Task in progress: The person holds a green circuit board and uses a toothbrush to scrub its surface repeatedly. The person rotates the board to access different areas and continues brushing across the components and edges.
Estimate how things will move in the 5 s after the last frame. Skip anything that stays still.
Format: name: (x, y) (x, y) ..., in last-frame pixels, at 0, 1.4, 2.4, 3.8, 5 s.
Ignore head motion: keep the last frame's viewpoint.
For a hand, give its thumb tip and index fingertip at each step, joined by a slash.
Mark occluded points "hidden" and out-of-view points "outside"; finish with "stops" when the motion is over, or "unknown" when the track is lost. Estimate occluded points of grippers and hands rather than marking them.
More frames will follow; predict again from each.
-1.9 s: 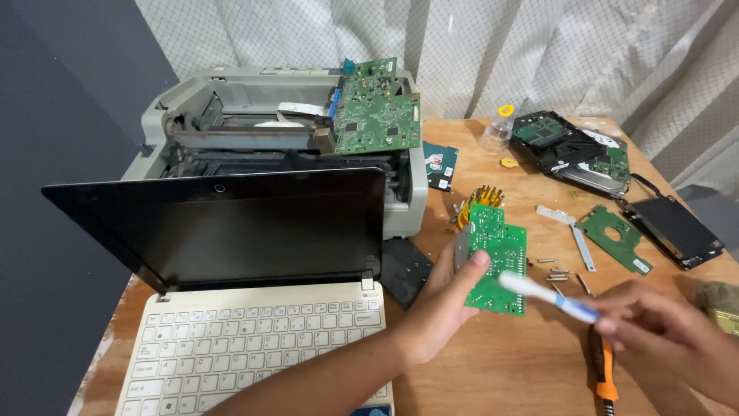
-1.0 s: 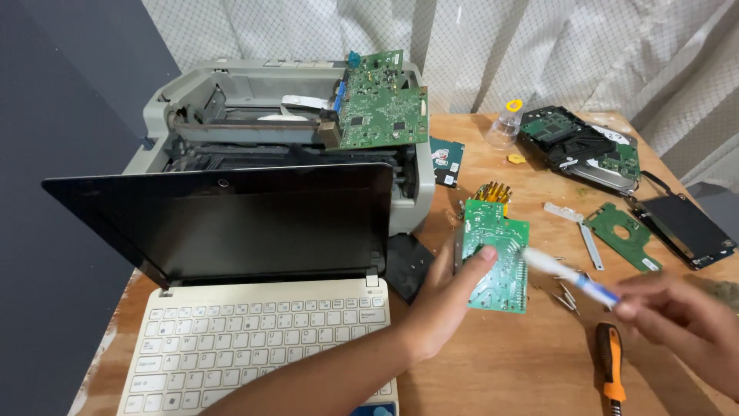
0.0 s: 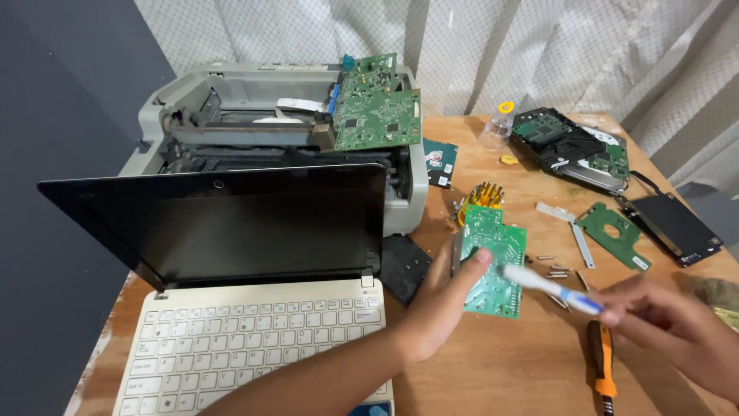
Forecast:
green circuit board with metal bracket: (493, 261) (510, 287) (489, 257) (536, 307) (536, 326)
white and blue toothbrush: (568, 296) (549, 285) (509, 346) (566, 401) (566, 401)
orange and black screwdriver: (604, 376) (604, 376) (604, 376) (618, 332) (615, 342)
left hand: (482, 253)/(488, 245) (505, 273)/(507, 257) (456, 248)/(475, 235) (511, 289)/(528, 272) (512, 301)/(532, 300)
right hand: (609, 325)/(590, 312) (583, 315)/(566, 295) (538, 368)/(546, 372) (613, 352)/(635, 333) (596, 354)/(614, 323)

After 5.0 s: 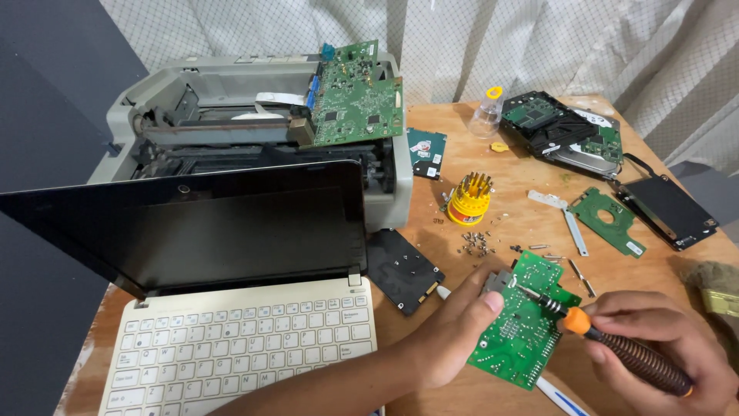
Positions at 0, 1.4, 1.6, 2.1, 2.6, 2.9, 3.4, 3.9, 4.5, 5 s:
green circuit board with metal bracket: (522, 319) (463, 242) (461, 239) (481, 257) (490, 258) (486, 251) (484, 253) (497, 268) (488, 258) (504, 274)
white and blue toothbrush: (559, 396) (490, 336) (523, 376) (538, 274) (524, 272) (529, 265) (554, 256) (541, 259) (562, 241) (550, 246)
orange and black screwdriver: (600, 335) (555, 324) stops
left hand: (498, 294)/(518, 292) (431, 230)/(452, 212) (430, 231)/(450, 216) (437, 237)/(490, 235) (455, 250)/(483, 241) (449, 247)/(476, 233) (482, 276)/(477, 227) (494, 292)/(483, 241) (483, 287)/(470, 223) (494, 300)/(494, 236)
right hand: (585, 345)/(602, 313) (520, 375)/(510, 339) (566, 386)/(553, 382) (584, 297)/(573, 283) (564, 288)/(553, 278) (569, 281)/(554, 272) (594, 272)/(583, 255) (583, 276)/(566, 265) (596, 263)/(591, 249) (586, 268)/(580, 253)

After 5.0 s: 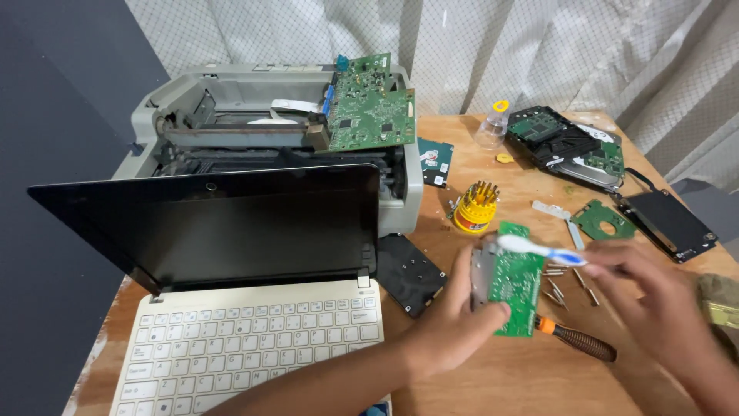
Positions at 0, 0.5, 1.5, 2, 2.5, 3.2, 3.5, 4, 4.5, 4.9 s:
green circuit board with metal bracket: (512, 280) (516, 289) (501, 262) (492, 255) (492, 261) (480, 236) (480, 236) (472, 232) stops
white and blue toothbrush: (555, 254) (558, 255) (574, 251) (561, 253) (536, 264) (550, 255) (546, 259) (539, 264) (516, 276) (541, 270)
left hand: (502, 304)/(502, 242) (503, 312)/(506, 262) (489, 288)/(486, 226) (480, 280)/(482, 227) (482, 281)/(473, 220) (452, 248)/(460, 209) (454, 245)/(466, 209) (447, 240)/(454, 206) (446, 247)/(454, 209) (442, 238)/(451, 203)
right hand: (590, 277)/(584, 262) (590, 275)/(587, 266) (604, 273)/(600, 263) (595, 274)/(593, 265) (569, 284)/(564, 278) (581, 275)/(579, 270) (578, 280)/(579, 276) (573, 283)/(567, 276) (552, 292)/(543, 285) (577, 286)/(575, 281)

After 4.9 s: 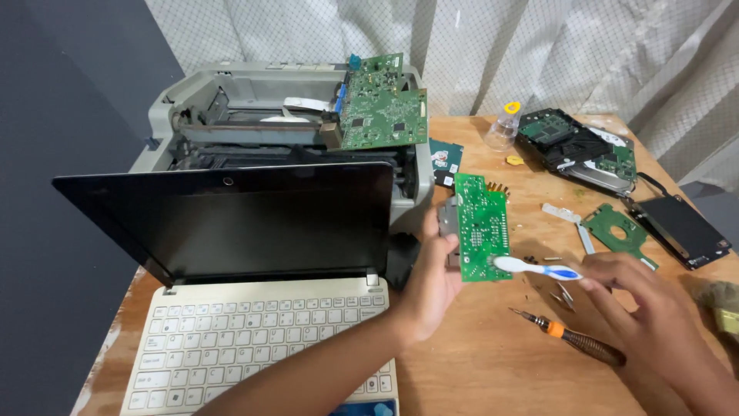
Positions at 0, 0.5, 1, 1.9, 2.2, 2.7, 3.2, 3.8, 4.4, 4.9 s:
green circuit board with metal bracket: (479, 228) (478, 232) (478, 235) (481, 237) (489, 244) (493, 248) (494, 251) (501, 259) (498, 258) (502, 269)
white and blue toothbrush: (551, 272) (527, 283) (524, 282) (531, 286) (529, 288) (562, 264) (575, 261) (571, 261) (536, 279) (549, 259)
left hand: (452, 237)/(461, 203) (452, 243)/(458, 206) (454, 247)/(459, 212) (467, 237)/(463, 211) (474, 243)/(478, 231) (478, 242)/(481, 225) (477, 245)/(484, 224) (483, 250)/(489, 240) (462, 234)/(487, 235) (472, 239)/(498, 236)
right hand: (587, 287)/(585, 283) (565, 293)/(554, 285) (561, 293)/(547, 284) (568, 299)/(555, 286) (565, 299)/(554, 285) (597, 281)/(595, 279) (609, 278)/(605, 272) (602, 280)/(598, 273) (571, 296)/(564, 294) (585, 283)/(581, 276)

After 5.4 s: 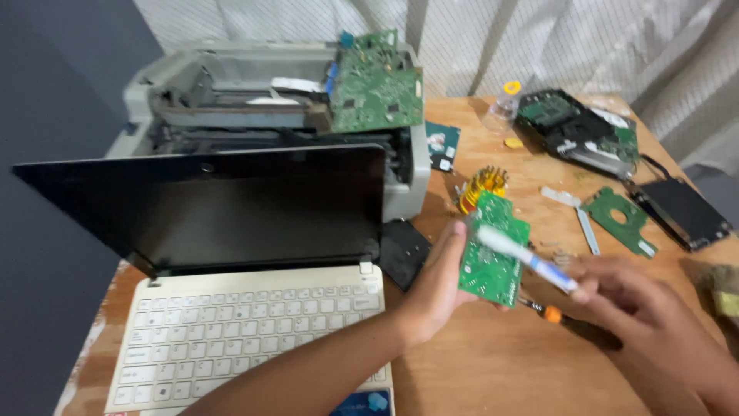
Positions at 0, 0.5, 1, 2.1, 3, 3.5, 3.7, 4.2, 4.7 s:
white and blue toothbrush: (540, 267) (528, 283) (549, 254) (554, 249) (548, 260) (550, 254) (541, 274) (533, 309) (532, 294)
left hand: (461, 223)/(492, 226) (460, 225)/(493, 229) (467, 228)/(497, 231) (463, 223)/(499, 220) (463, 223)/(496, 226) (465, 222)/(503, 221) (467, 224)/(508, 225) (453, 219)/(504, 224) (449, 215)/(513, 219)
right hand: (582, 299)/(572, 293) (570, 311)/(559, 300) (590, 290)/(578, 276) (598, 286)/(585, 260) (586, 292)/(577, 283) (590, 289)/(579, 272) (579, 298)/(565, 289) (576, 332)/(562, 322) (575, 320)/(568, 320)

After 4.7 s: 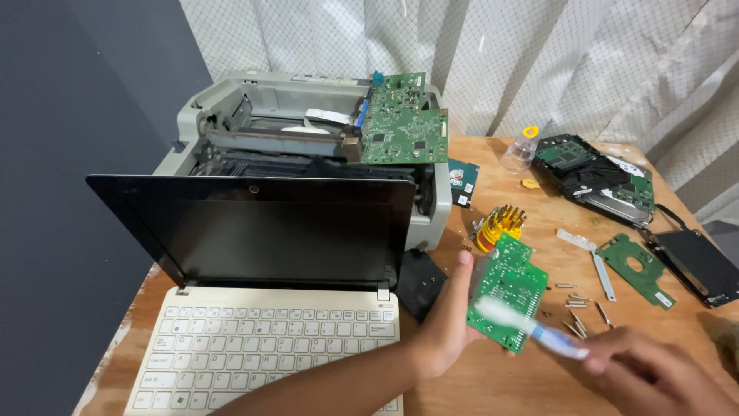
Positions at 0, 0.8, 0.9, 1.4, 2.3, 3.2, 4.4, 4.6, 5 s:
green circuit board with metal bracket: (508, 292) (499, 282) (500, 284) (502, 284) (518, 295) (512, 268) (501, 276) (498, 272) (492, 261)
white and blue toothbrush: (545, 335) (557, 315) (545, 317) (567, 305) (560, 306) (598, 296) (592, 292) (565, 326) (549, 356)
left hand: (466, 250)/(529, 259) (460, 248)/(514, 260) (461, 248)/(512, 262) (460, 252)/(521, 255) (523, 310)/(518, 266) (497, 267)/(500, 249) (480, 258)/(509, 295) (474, 257)/(500, 295) (467, 249)/(498, 272)
right hand: (588, 367)/(582, 366) (595, 344)/(581, 333) (586, 343)/(577, 340) (607, 328)/(596, 326) (603, 341)/(591, 328) (640, 335)/(630, 313) (628, 331)/(619, 311) (604, 354)/(595, 341) (588, 376)/(575, 362)

